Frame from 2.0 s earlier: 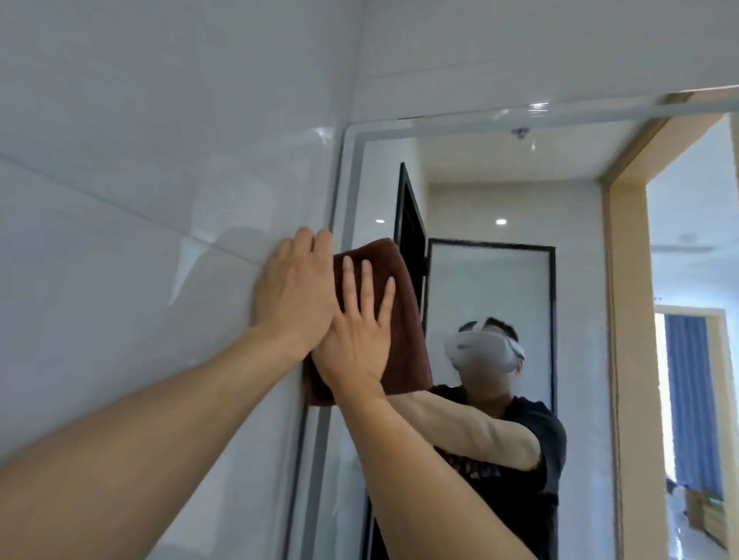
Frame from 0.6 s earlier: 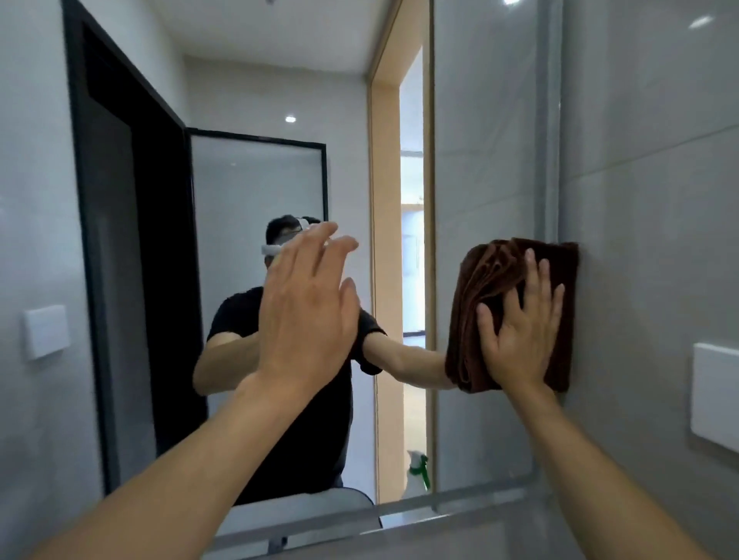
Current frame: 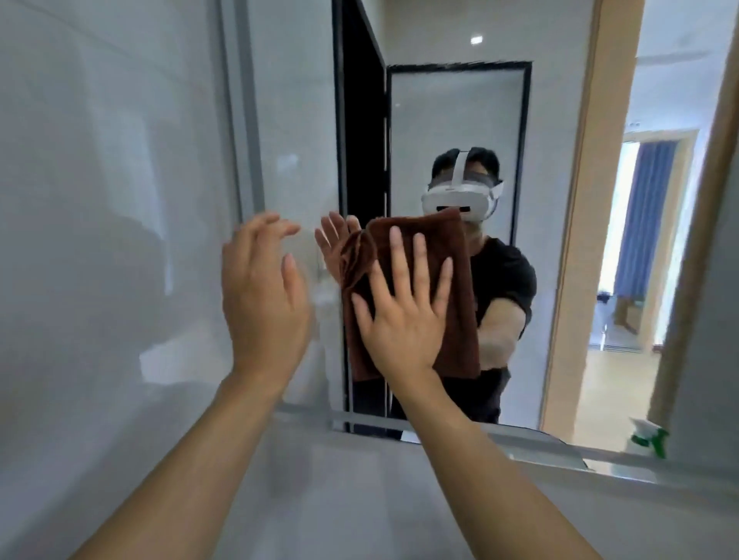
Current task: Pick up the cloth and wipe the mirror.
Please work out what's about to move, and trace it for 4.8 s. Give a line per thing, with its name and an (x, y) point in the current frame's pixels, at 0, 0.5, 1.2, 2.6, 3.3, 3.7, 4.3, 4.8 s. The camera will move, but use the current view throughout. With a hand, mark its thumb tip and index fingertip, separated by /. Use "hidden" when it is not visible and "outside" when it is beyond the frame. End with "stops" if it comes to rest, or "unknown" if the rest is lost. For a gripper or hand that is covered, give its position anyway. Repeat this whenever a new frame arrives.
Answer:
brown cloth: (411, 297) (305, 368) (578, 432) outside outside outside hidden hidden
left hand: (278, 261)/(288, 230) (252, 311)/(261, 292) (472, 374)/(475, 365) outside outside (648, 385)/(674, 373) outside unknown
right hand: (362, 291)/(376, 247) (256, 363)/(266, 327) (508, 411)/(531, 370) outside outside (694, 464)/(662, 390) outside unknown

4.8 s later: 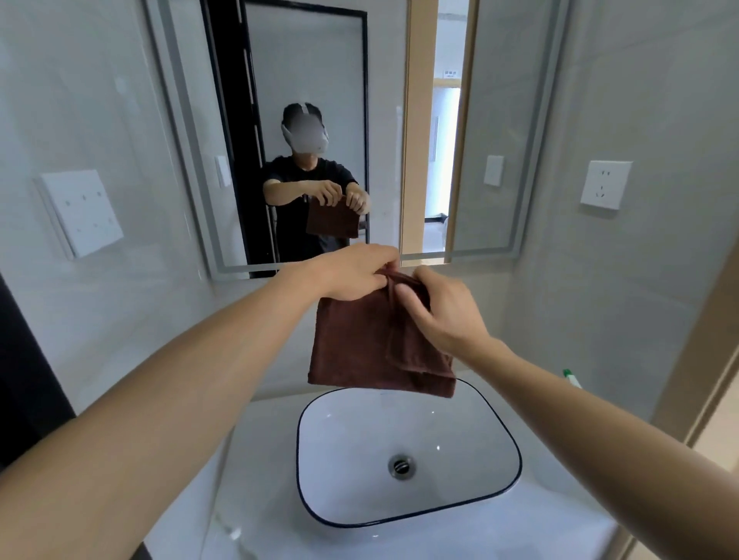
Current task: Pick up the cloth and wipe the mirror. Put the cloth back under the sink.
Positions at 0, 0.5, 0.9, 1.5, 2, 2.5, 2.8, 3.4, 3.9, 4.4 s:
brown cloth: (379, 335) (366, 363) (320, 485) (326, 481) (330, 469) stops
white spray bottle with green trigger: (572, 381) (572, 381) (572, 381) (572, 381) (572, 381) (572, 381) (575, 386) (585, 370) (425, 248) (351, 222)
left hand: (386, 275)/(394, 275) (354, 325)/(366, 310) (285, 442)/(301, 437) (306, 434)/(323, 431) (362, 436)/(367, 415) (464, 403)/(465, 389) (492, 394)/(490, 383) (505, 370)/(500, 360) (385, 198)/(382, 204) (302, 25)/(297, 80)
right hand: (403, 285)/(421, 298) (411, 324)/(406, 326) (360, 443)/(354, 446) (378, 452)/(364, 449) (466, 433)/(463, 423) (565, 435)/(602, 433) (547, 428)/(578, 418) (551, 367)/(568, 364) (421, 226)/(417, 220) (346, 177)/(331, 175)

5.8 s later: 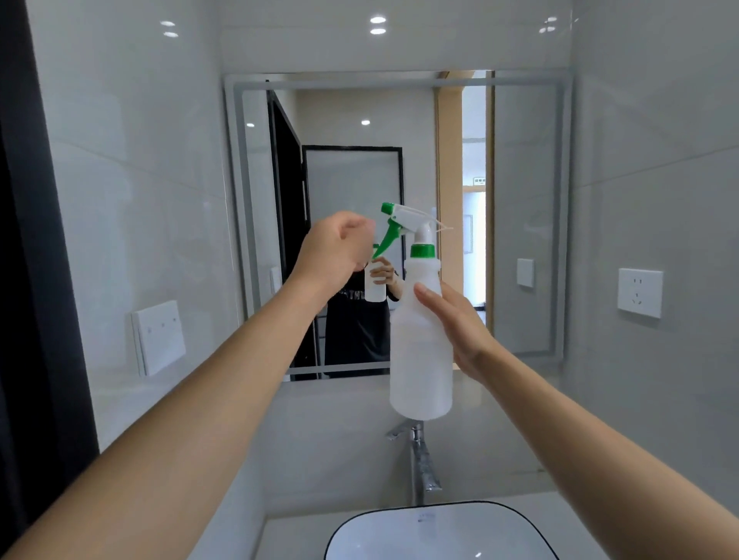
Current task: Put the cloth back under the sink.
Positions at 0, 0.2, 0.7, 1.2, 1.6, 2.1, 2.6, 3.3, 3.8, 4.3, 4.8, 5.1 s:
white spray bottle with green trigger: (420, 329) (441, 330) (475, 356) (537, 406) (648, 530) outside outside outside outside outside outside outside
left hand: (370, 223)/(373, 228) (404, 314)/(401, 308) (489, 391)/(455, 359) (554, 441)/(517, 406) outside/(613, 521) outside outside outside outside outside outside outside
right hand: (413, 286)/(404, 287) (435, 289)/(431, 289) (467, 325)/(467, 323) (531, 380)/(529, 385) (675, 521)/(636, 522) outside outside outside outside outside outside outside

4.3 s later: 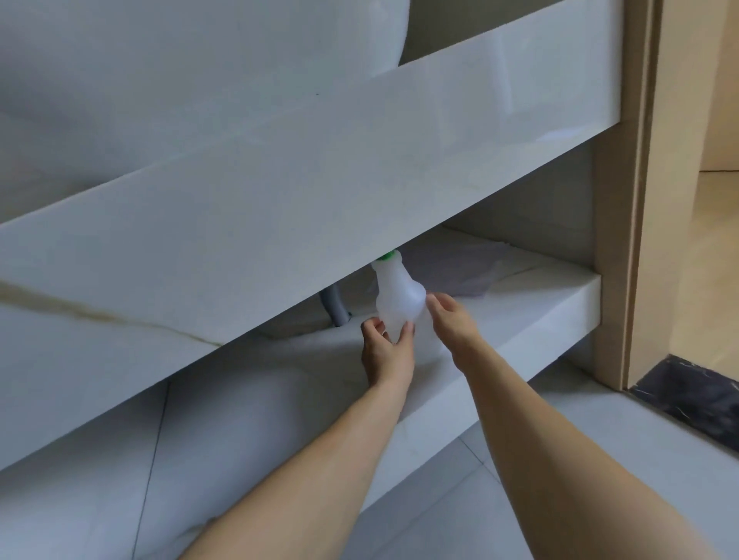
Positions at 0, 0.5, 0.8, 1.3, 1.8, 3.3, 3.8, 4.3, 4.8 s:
left hand: (408, 321)/(385, 319) (351, 321)/(383, 321) (337, 331)/(368, 330) (471, 285)/(485, 278) outside outside outside/(14, 88) outside outside
right hand: (430, 296)/(423, 298) (439, 303)/(414, 314) (441, 302)/(424, 305) (595, 267)/(563, 264) outside outside outside outside outside

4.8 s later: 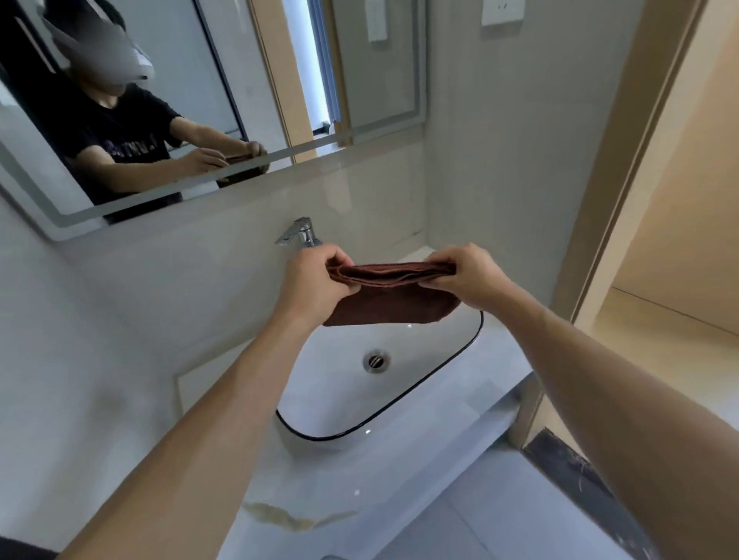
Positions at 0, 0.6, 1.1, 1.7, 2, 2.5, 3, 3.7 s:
brown cloth: (390, 293) (672, 404) (596, 503) (462, 520) (401, 515) (380, 500) (370, 487) (370, 483)
left hand: (355, 291)/(352, 276) (605, 361)/(627, 360) (548, 463)/(566, 464) (426, 496)/(430, 500) (364, 497)/(364, 498) (346, 481)/(345, 483) (349, 471)/(343, 461) (359, 481)/(344, 463)
right hand: (424, 281)/(424, 277) (730, 387)/(717, 377) (653, 503)/(645, 488) (494, 486)/(483, 495) (419, 468)/(405, 471) (391, 460)/(383, 458) (385, 468)/(373, 451) (380, 476)/(380, 450)

